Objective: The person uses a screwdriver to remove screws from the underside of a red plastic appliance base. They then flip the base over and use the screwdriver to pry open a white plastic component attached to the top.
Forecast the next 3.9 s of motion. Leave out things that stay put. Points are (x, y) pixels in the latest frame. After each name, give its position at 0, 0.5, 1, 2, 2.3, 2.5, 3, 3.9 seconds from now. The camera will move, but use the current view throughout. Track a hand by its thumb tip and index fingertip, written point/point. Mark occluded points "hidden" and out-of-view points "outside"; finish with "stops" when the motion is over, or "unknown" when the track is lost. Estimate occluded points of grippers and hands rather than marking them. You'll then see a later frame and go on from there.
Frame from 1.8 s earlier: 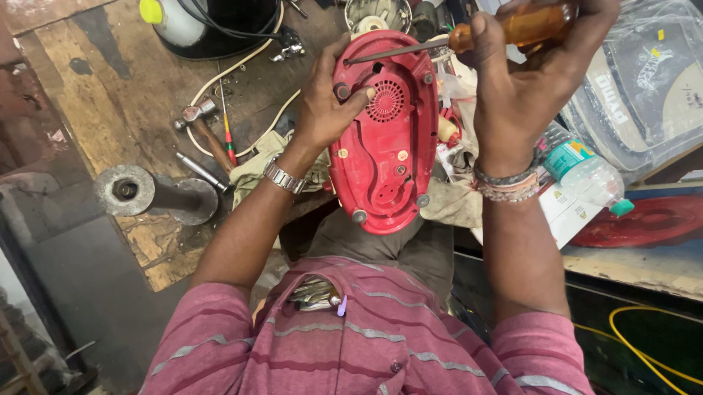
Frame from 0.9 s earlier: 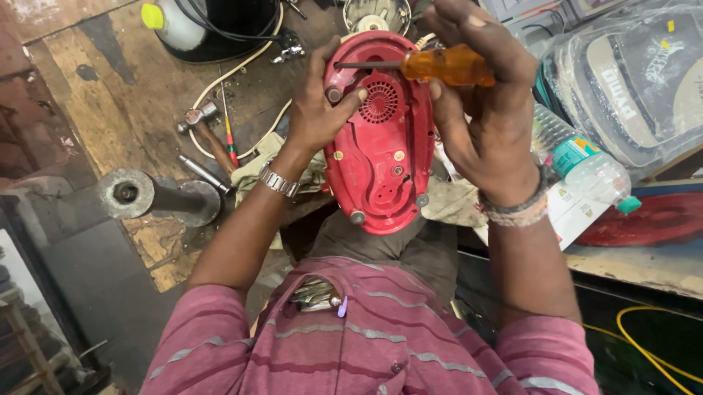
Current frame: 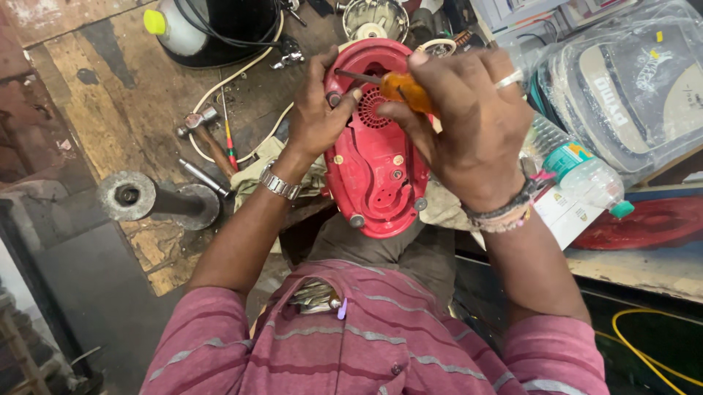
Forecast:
right hand: (395, 98)/(422, 55) (395, 95)/(425, 30) (398, 101)/(414, 54) (380, 109)/(397, 57) (389, 105)/(397, 70) (374, 116)/(374, 64) (376, 104)/(387, 65) (382, 86)/(398, 42)

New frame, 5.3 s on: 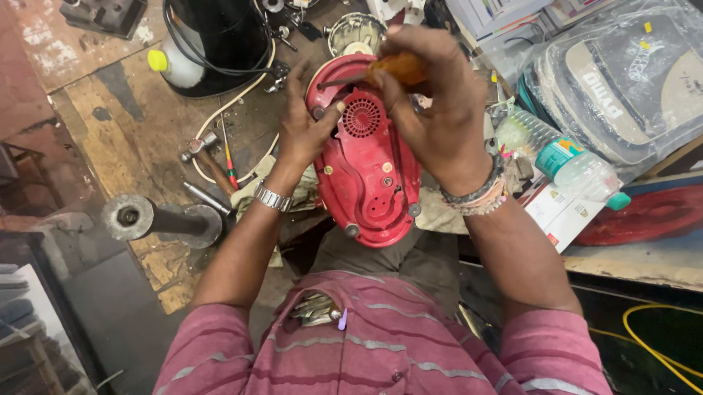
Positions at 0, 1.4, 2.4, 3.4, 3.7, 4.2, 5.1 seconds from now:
red plastic appliance base: (364, 151) (361, 150) (359, 152) (361, 150) (368, 149) (344, 128) (323, 111)
orange-handled screwdriver: (376, 75) (361, 92) (349, 92) (359, 80) (461, 122) (421, 171) (397, 157)
left hand: (340, 106)/(304, 62) (337, 105)/(302, 61) (336, 105)/(304, 64) (339, 106)/(301, 63) (353, 157)/(310, 123) (322, 128)/(309, 106) (302, 183)/(311, 166)
right hand: (376, 74)/(399, 39) (361, 102)/(377, 76) (352, 111)/(353, 62) (358, 88)/(394, 42) (440, 135)/(462, 112) (398, 146)/(404, 153) (375, 114)/(376, 129)

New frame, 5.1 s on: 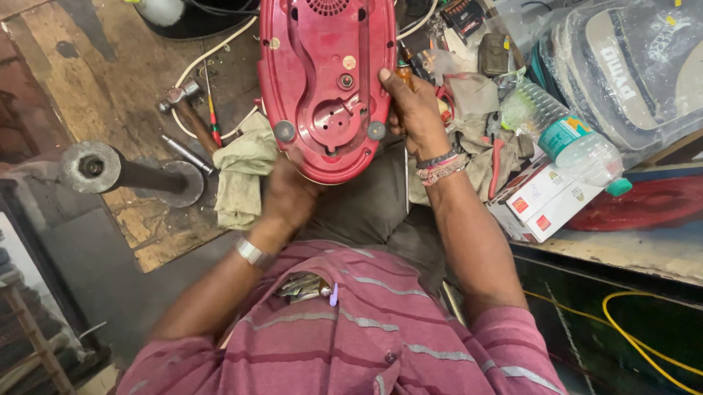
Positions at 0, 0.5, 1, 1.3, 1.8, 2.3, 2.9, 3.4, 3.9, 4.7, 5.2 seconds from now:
red plastic appliance base: (327, 60) (330, 69) (339, 68) (338, 68) (339, 68) (338, 67) (332, 70) (327, 35) (333, 43) (330, 57) (332, 58)
orange-handled screwdriver: (406, 121) (411, 144) (453, 105) (376, 133) (372, 131) (351, 130) (301, 99) (272, 119) (280, 113) (331, 96) (337, 74)
left hand: (299, 143)/(310, 124) (339, 161)/(336, 136) (344, 157)/(339, 134) (341, 156)/(338, 135) (342, 156)/(335, 132) (342, 156)/(336, 132) (340, 157)/(333, 137) (331, 159)/(333, 152) (338, 160)/(335, 136) (339, 155)/(335, 130) (339, 154)/(335, 131)
right hand: (387, 69)/(385, 87) (397, 86)/(397, 92) (443, 116)/(465, 78) (384, 140)/(442, 88) (379, 133)/(444, 85) (351, 129)/(403, 76) (298, 133)/(267, 60) (272, 136)/(209, 69) (271, 144)/(206, 63) (348, 106)/(340, 35) (357, 70)/(355, 27)

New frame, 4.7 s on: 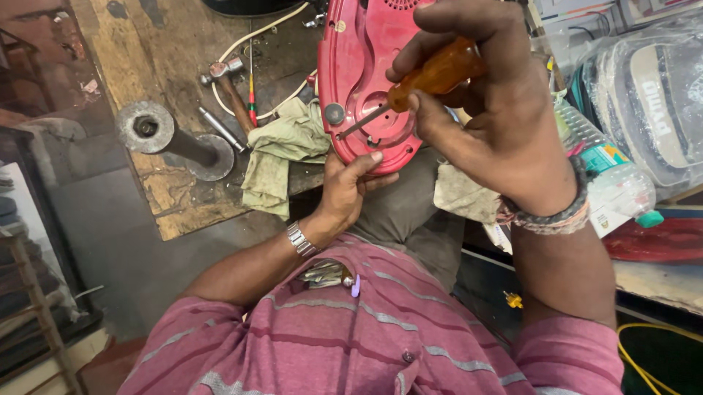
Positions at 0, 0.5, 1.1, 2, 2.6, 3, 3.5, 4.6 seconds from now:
red plastic appliance base: (382, 57) (384, 58) (383, 60) (362, 40) (361, 141) (360, 112) (389, 22) (383, 39)
orange-handled screwdriver: (409, 94) (413, 73) (430, 49) (393, 79) (355, 111) (352, 66) (364, 75) (352, 113)
left hand: (375, 155)/(372, 130) (374, 154)/(372, 131) (373, 154)/(368, 130) (365, 160)/(362, 141) (370, 154)/(367, 134) (371, 154)/(367, 131) (371, 154)/(368, 131) (359, 157)/(363, 141)
right hand: (421, 106)/(437, 35) (433, 72)/(446, 29) (459, 25)/(451, 7) (363, 173)/(349, 94) (373, 118)/(349, 84) (356, 94)/(336, 39) (343, 102)/outside (342, 142)/(312, 62)

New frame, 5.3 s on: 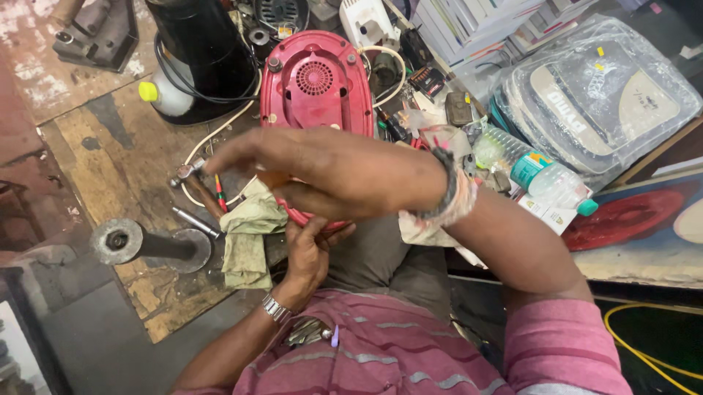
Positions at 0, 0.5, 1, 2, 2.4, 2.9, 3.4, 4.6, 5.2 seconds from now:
red plastic appliance base: (316, 117) (316, 111) (317, 118) (315, 117) (315, 116) (314, 118) (313, 117) (339, 135) (334, 131)
orange-handled screwdriver: (276, 178) (275, 170) (271, 184) (273, 181) (265, 181) (261, 180) (363, 91) (319, 100) (309, 99)
left hand: (321, 215)/(322, 198) (324, 216)/(323, 200) (320, 214)/(320, 198) (323, 214)/(323, 197) (322, 213)/(324, 197) (318, 213)/(318, 202) (287, 190)/(300, 181) (311, 145)/(306, 129) (305, 142)/(300, 126)
right hand: (265, 199)/(209, 161) (277, 191)/(246, 138) (276, 205)/(217, 176) (271, 199)/(224, 169) (266, 200)/(215, 163) (252, 193)/(212, 163) (365, 96)/(379, 47) (328, 93)/(347, 48) (304, 95)/(319, 51)

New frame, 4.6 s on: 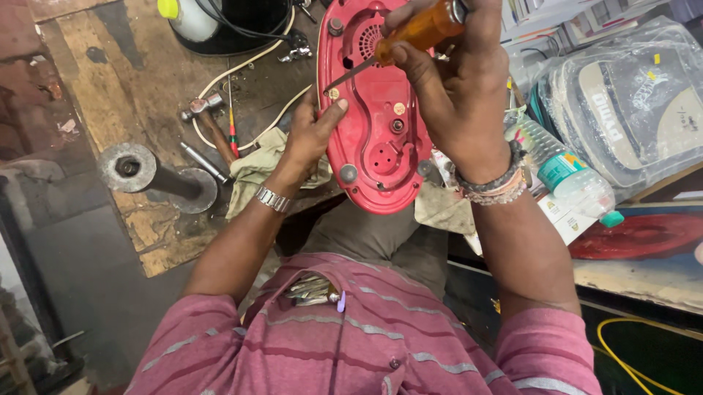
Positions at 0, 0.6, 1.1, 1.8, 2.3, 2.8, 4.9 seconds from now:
red plastic appliance base: (376, 97) (371, 91) (363, 86) (373, 85) stops
orange-handled screwdriver: (390, 49) (382, 46) (370, 38) (357, 30) (380, 23) (393, 23) outside
left hand: (343, 102)/(339, 83) (338, 97)/(334, 79) (331, 91)/(329, 74) (346, 110)/(345, 93) (338, 104)/(338, 86) (340, 103)/(337, 78) (342, 103)/(329, 74)
right hand: (401, 43)/outside (374, 40)/outside unknown

